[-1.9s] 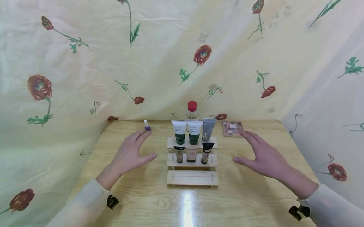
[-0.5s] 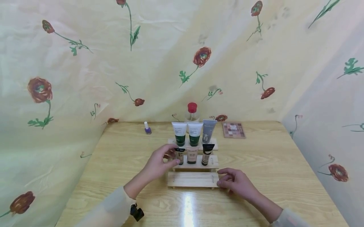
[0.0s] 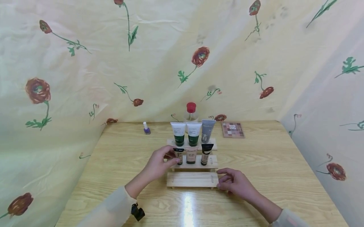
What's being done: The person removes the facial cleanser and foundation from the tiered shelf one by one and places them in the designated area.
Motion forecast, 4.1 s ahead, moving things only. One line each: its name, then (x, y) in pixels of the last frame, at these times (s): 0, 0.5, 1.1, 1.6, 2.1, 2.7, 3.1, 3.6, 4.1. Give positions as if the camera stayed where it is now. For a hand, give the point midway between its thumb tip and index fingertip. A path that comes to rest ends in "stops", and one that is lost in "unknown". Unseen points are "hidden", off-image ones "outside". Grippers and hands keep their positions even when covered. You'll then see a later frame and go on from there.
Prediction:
small gold foundation tube with black cap: (179, 156) (173, 154) (133, 144) (120, 148) (118, 149) stops
left hand: (185, 156) (180, 155) (138, 144) (124, 148) (123, 150) (111, 142) (134, 139) (183, 153) (192, 154)

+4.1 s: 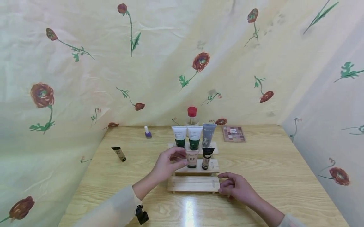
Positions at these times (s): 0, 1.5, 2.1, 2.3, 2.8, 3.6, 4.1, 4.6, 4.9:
pink BB cream tube: (192, 159) (158, 148) (141, 151) (140, 152) (138, 153) (138, 153) (138, 153) (138, 156) (139, 157)
left hand: (193, 157) (161, 146) (143, 149) (142, 150) (140, 151) (137, 152) (140, 150) (142, 151) (143, 153)

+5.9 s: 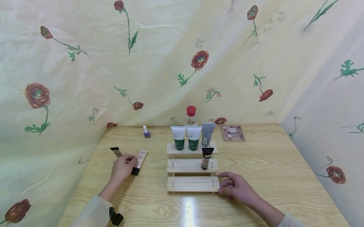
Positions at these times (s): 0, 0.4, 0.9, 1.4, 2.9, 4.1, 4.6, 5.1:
small gold foundation tube with black cap: (117, 152) (117, 152) (119, 154) (118, 155) (124, 163) stops
left hand: (141, 157) (118, 158) (120, 152) (121, 152) (130, 156) (189, 156) (211, 157) (213, 159)

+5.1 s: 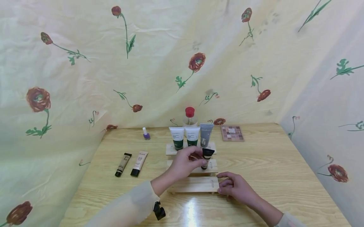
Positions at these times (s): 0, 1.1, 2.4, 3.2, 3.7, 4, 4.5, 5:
black and beige foundation tube: (206, 158) (154, 158) (153, 166) (151, 170) stops
white and green cleanser tube: (177, 139) (177, 139) (177, 139) (177, 139) (177, 139) (178, 139) (178, 139) (166, 149)
left hand: (212, 158) (161, 155) (160, 158) (160, 153) (176, 141) (181, 138) (182, 137) (168, 147)

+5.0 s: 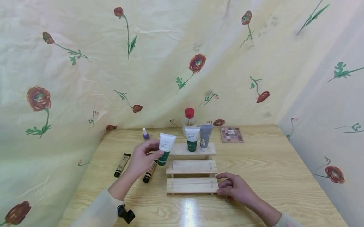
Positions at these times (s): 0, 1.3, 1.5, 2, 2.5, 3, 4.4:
white and green cleanser tube: (166, 149) (140, 200) (140, 202) stops
white and green cleanser tube: (192, 139) (192, 139) (192, 139) (192, 139) (192, 139) (192, 139) (175, 142)
left hand: (168, 148) (144, 194) (145, 195) (144, 196) (150, 170) (184, 142) (180, 140)

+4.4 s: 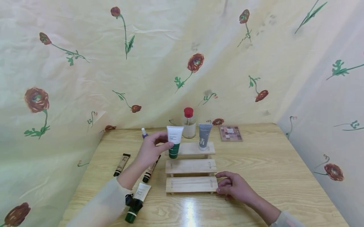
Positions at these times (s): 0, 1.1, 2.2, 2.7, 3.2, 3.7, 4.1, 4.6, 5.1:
white and green cleanser tube: (174, 142) (124, 193) (121, 201) stops
gray cleanser tube: (204, 136) (204, 136) (204, 136) (204, 136) (204, 136) (205, 137) (203, 137) (184, 138) (146, 150)
left hand: (179, 139) (128, 188) (126, 194) (161, 152) (204, 134) (209, 134) (208, 134) (188, 135) (149, 146)

